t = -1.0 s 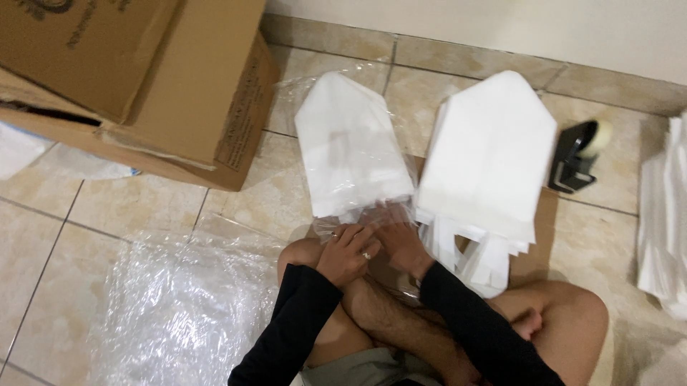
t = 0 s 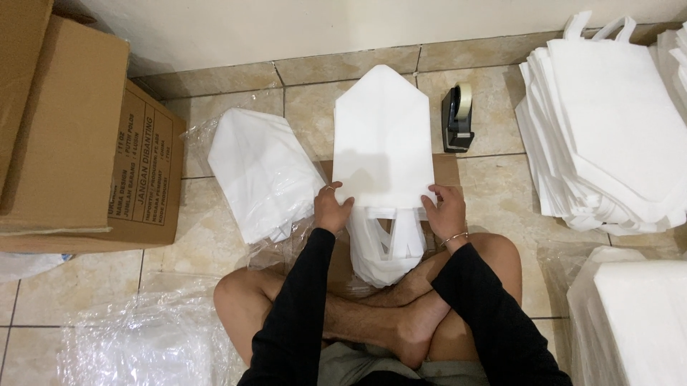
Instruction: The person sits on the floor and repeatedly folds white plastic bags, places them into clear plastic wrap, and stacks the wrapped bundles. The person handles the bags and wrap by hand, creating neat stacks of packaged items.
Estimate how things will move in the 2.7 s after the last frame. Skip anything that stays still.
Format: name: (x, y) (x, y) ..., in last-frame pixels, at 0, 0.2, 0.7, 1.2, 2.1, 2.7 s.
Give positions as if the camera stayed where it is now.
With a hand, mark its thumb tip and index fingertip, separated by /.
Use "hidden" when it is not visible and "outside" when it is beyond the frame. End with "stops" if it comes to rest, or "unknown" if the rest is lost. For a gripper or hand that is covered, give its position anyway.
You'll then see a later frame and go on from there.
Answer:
white bag with handles: (383, 145) (383, 145) (386, 156) (393, 184) (387, 190) (419, 197)
left hand: (351, 197)/(339, 185) (345, 197)/(337, 186) (360, 180)/(356, 168) (371, 187)/(360, 166) (349, 185)/(339, 172) (399, 215)/(416, 189)
right hand: (424, 199)/(430, 189) (425, 197)/(431, 187) (400, 213)/(411, 185) (427, 235)/(427, 190) (440, 233)/(434, 204) (456, 205)/(446, 199)

